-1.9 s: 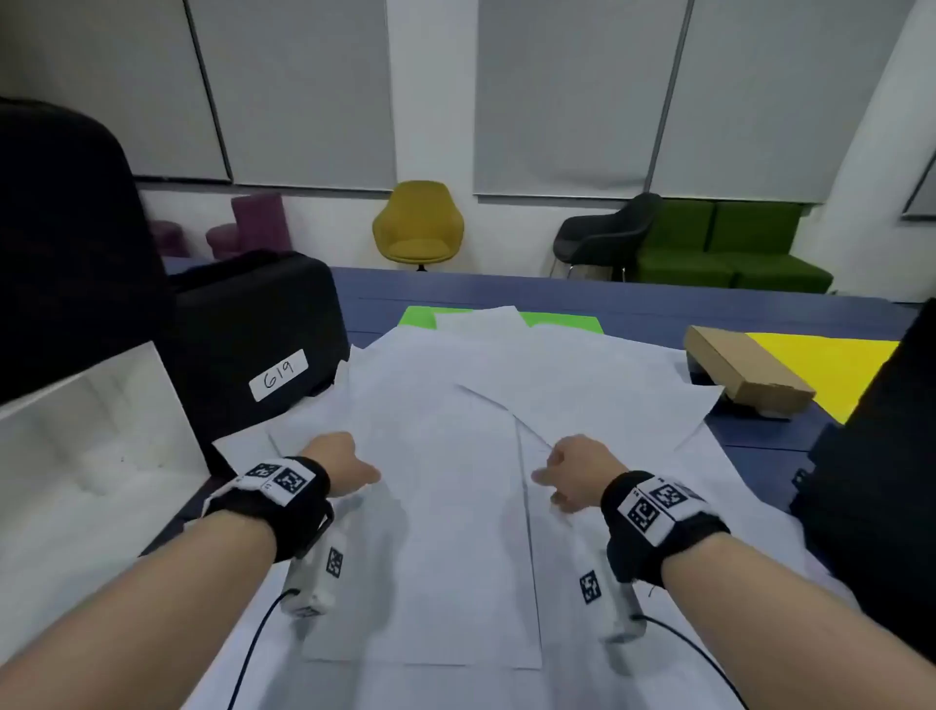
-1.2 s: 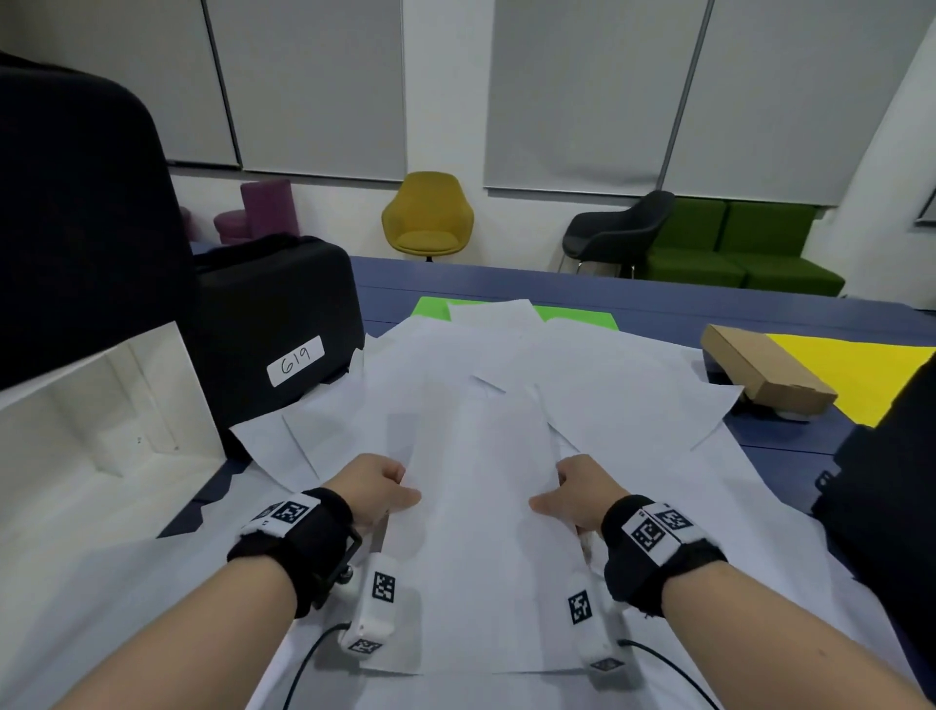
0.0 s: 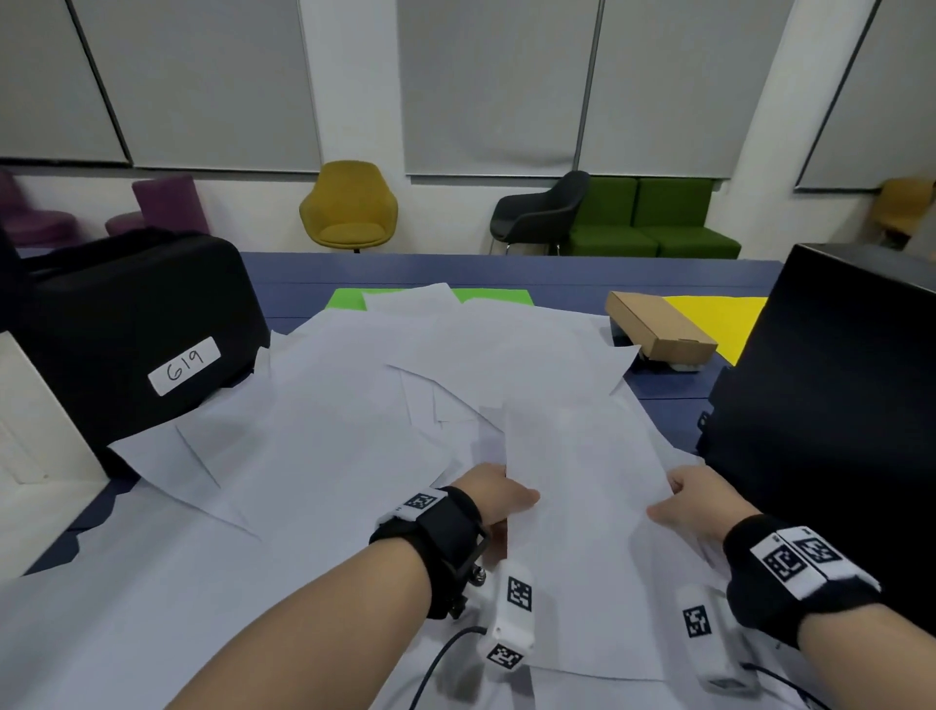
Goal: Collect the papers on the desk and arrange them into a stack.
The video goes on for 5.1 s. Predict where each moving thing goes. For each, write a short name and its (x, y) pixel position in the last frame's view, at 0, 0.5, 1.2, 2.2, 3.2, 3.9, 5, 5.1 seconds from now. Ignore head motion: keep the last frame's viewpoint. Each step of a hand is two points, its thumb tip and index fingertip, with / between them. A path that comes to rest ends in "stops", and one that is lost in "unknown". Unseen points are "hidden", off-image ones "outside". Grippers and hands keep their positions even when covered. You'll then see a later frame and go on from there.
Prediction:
stack of white papers: (592, 524) (535, 374) (490, 380) (502, 353) (504, 346) (510, 338) (404, 360) (399, 368)
loose white paper sheets: (227, 461) (227, 461) (227, 461) (274, 470) (266, 468) (248, 431) (252, 416) (259, 414)
left hand: (541, 489)/(534, 492) (453, 379)/(462, 355) (420, 411)/(427, 391) (253, 431)/(223, 456) (171, 470)/(150, 477) (169, 400)/(169, 408) (237, 336)/(232, 303) (245, 350)/(243, 313)
right hand: (657, 515)/(679, 502) (588, 388)/(582, 360) (534, 407)/(520, 391) (520, 372)/(522, 368) (533, 379)/(530, 365) (534, 369)/(529, 354) (442, 372)/(431, 345) (436, 375)/(432, 349)

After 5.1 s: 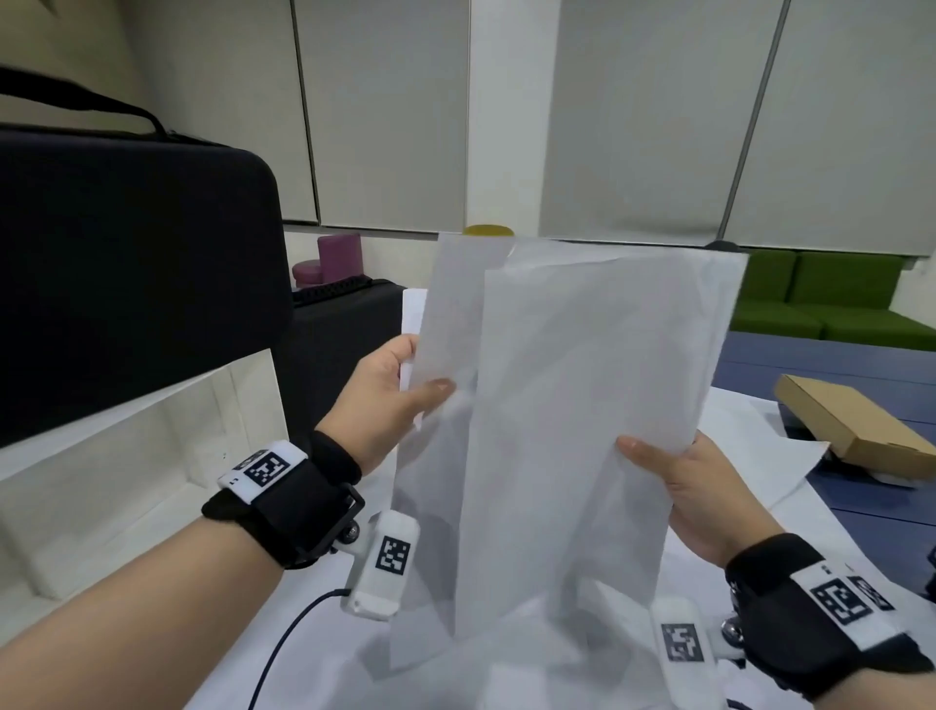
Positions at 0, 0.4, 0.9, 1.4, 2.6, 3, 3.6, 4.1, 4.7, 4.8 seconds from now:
stack of white papers: (578, 425) (533, 472) (551, 412) (551, 399) (559, 422) (558, 429) (547, 404) (502, 430) (483, 528) (484, 529)
loose white paper sheets: (753, 447) (753, 447) (753, 447) (753, 447) (753, 447) (753, 447) (753, 447) (753, 447) (681, 443) (680, 443)
left hand: (451, 387)/(450, 355) (444, 334)/(471, 351) (478, 401)/(445, 305) (481, 354)/(478, 316) (492, 294)/(465, 224) (491, 283)/(489, 271) (480, 391)/(493, 370) (440, 440)/(457, 431) (431, 519)/(429, 508) (429, 522)/(429, 508)
right hand: (621, 439)/(611, 411) (605, 451)/(594, 436) (600, 461)/(605, 411) (595, 414)/(595, 377) (658, 323)/(719, 252) (665, 319)/(677, 275) (605, 408)/(598, 383) (647, 428)/(645, 451) (726, 508)/(758, 510) (720, 509)/(746, 519)

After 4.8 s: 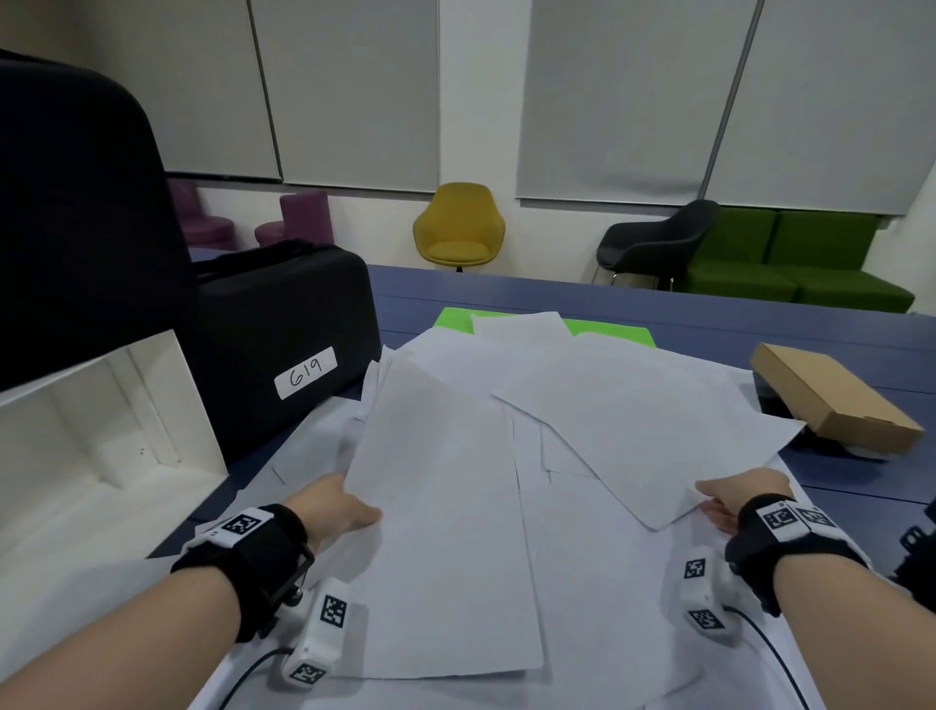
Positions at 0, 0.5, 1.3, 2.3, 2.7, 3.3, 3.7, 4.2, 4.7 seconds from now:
stack of white papers: (439, 523) (440, 522) (458, 526) (439, 483) (504, 490) (474, 473) (460, 489) (548, 490) (579, 446)
loose white paper sheets: (651, 427) (659, 455) (699, 593) (856, 369) (854, 323) (785, 307) (629, 466) hidden hidden
left hand: (377, 519)/(379, 502) (385, 520)/(379, 502) (395, 522)/(380, 502) (367, 491)/(382, 478) (419, 493)/(445, 477) (445, 479)/(449, 479) (441, 457)/(468, 453) (483, 469)/(484, 441) (484, 424)/(480, 375)
right hand: (691, 489)/(717, 498) (740, 486)/(739, 503) (788, 634)/(822, 609) outside (890, 411)/(889, 398) (831, 389)/(832, 373) (710, 492)/(704, 485) (632, 524)/(636, 474) (663, 458)/(674, 398)

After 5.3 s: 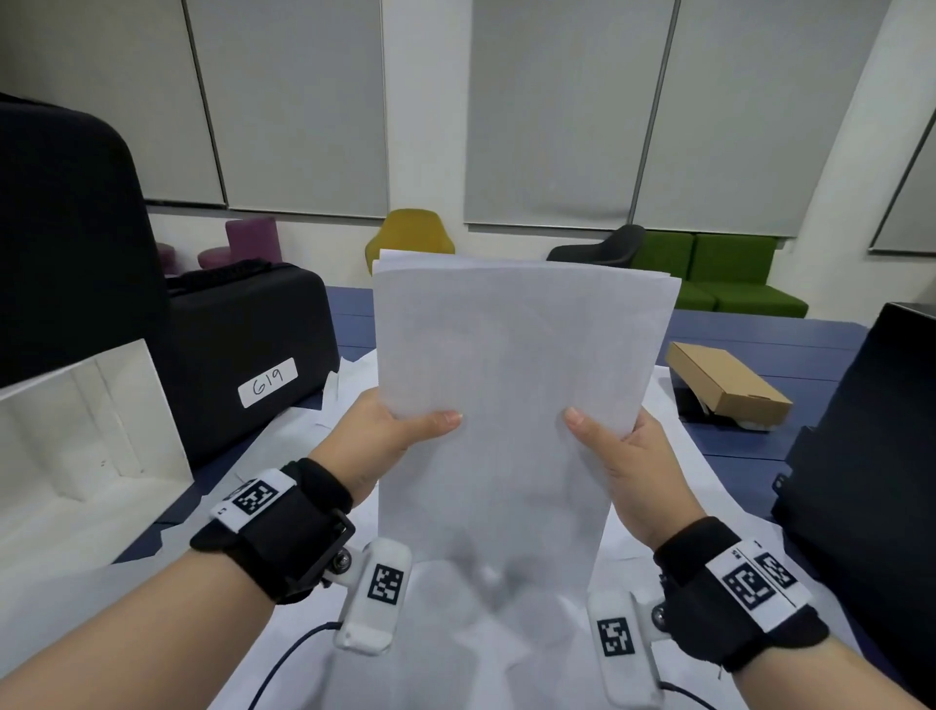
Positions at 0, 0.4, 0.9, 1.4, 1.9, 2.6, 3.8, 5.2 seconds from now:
stack of white papers: (509, 422) (501, 425) (503, 423) (510, 424) (549, 400) (597, 399) (651, 396) (532, 424)
loose white paper sheets: hidden hidden hidden hidden (290, 601) (289, 621) (367, 592) hidden
left hand: (463, 419)/(465, 386) (463, 413)/(463, 380) (455, 414)/(456, 381) (455, 430)/(458, 399) (323, 534)/(325, 500) (237, 594)/(235, 557) (367, 522)/(368, 501) (429, 407)/(452, 351)
right hand: (570, 412)/(566, 386) (544, 430)/(534, 399) (556, 423)/(543, 399) (561, 437)/(546, 412) (590, 425)/(578, 408) (654, 425)/(632, 398) (692, 417)/(680, 396) (587, 431)/(591, 398)

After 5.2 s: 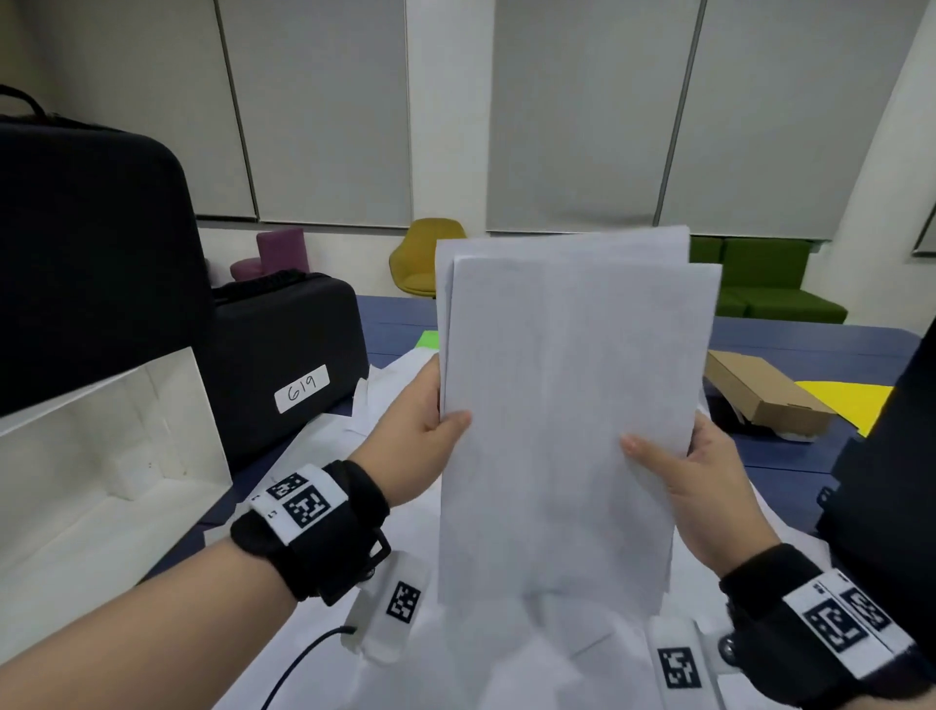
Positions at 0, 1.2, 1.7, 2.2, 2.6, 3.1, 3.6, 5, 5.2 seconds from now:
stack of white papers: (567, 432) (551, 431) (549, 429) (550, 448) (555, 452) (593, 448) (698, 425) (664, 449) (662, 447)
left hand: (466, 414)/(488, 359) (470, 284)/(476, 271) (470, 402)/(483, 392) (487, 422)/(496, 395) (499, 443)/(505, 427) (438, 510)/(439, 502) (421, 559)/(398, 485) (279, 536)/(264, 501) (270, 524)/(258, 511)
right hand: (624, 440)/(627, 406) (660, 306)/(662, 280) (614, 422)/(611, 402) (615, 442)/(602, 425) (608, 452)/(593, 439) (648, 451)/(635, 437) (747, 443)/(740, 422) (705, 468)/(697, 452) (701, 468)/(695, 451)

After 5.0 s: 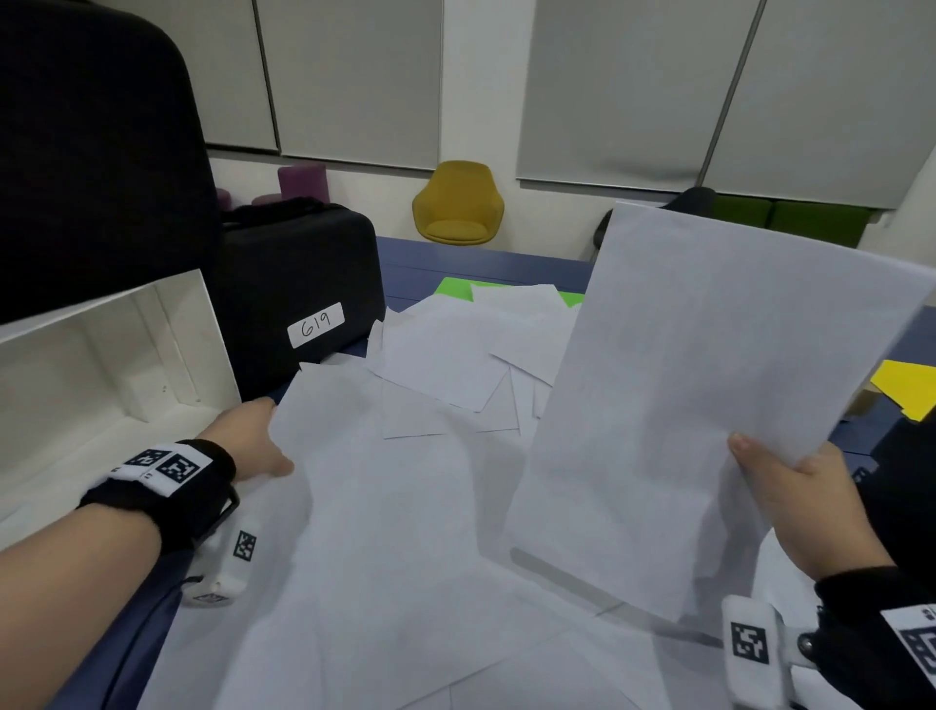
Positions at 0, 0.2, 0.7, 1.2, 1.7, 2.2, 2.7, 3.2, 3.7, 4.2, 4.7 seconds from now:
stack of white papers: (695, 413) (692, 411) (670, 414) (668, 419) (658, 419) (592, 406) (584, 412) (588, 412) (640, 368) (718, 340) (606, 415)
loose white paper sheets: (314, 490) (302, 483) (294, 482) (294, 473) (292, 478) (301, 500) (292, 490) (261, 411) (265, 250) (378, 236) (443, 422)
left hand: (289, 467)/(274, 432) (280, 454)/(269, 441) (272, 441)/(264, 437) (285, 422)/(258, 411) (230, 505)/(226, 465) (294, 480)/(267, 433) (257, 425)/(245, 422) (218, 304)/(212, 299) (199, 168)/(191, 147) (292, 176)/(294, 159) (437, 299)/(441, 285)
right hand: (738, 436)/(731, 419) (733, 435)/(729, 418) (708, 436)/(704, 414) (706, 439)/(699, 422) (700, 439)/(693, 421) (648, 421)/(637, 408) (642, 419)/(633, 407) (647, 419)/(637, 409) (687, 396)/(681, 379) (754, 376)/(753, 363) (662, 402)/(647, 385)

